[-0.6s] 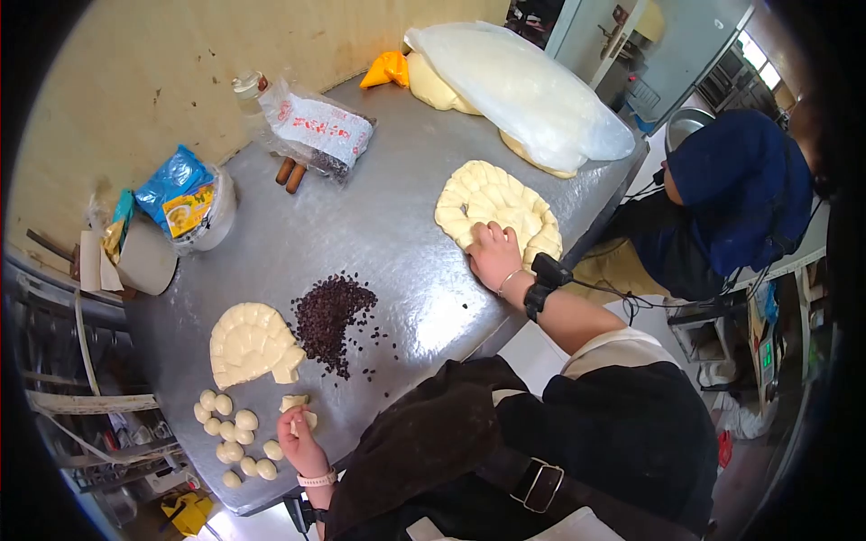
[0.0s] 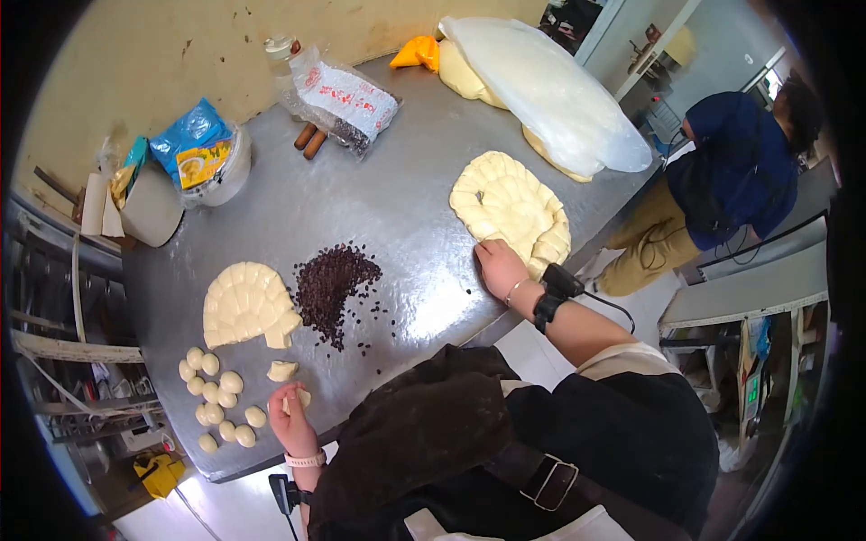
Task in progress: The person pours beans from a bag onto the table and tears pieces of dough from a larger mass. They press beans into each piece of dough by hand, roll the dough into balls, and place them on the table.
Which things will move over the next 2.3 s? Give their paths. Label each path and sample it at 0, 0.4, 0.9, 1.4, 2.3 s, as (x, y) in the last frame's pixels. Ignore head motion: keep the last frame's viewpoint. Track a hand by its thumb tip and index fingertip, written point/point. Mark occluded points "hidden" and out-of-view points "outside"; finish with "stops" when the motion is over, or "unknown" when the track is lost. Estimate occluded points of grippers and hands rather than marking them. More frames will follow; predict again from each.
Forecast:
small piece of dough: (296, 399) (295, 405) (302, 399) (287, 410) (348, 342)
left hand: (291, 391)/(294, 388) (291, 397)/(293, 392) (297, 391)/(300, 386) (284, 401)/(288, 395) (320, 353)/(326, 350)
right hand: (483, 261)/(480, 255) (481, 259)/(482, 257) (424, 324)/(417, 317) (341, 350)/(315, 337) (361, 328)/(351, 328)

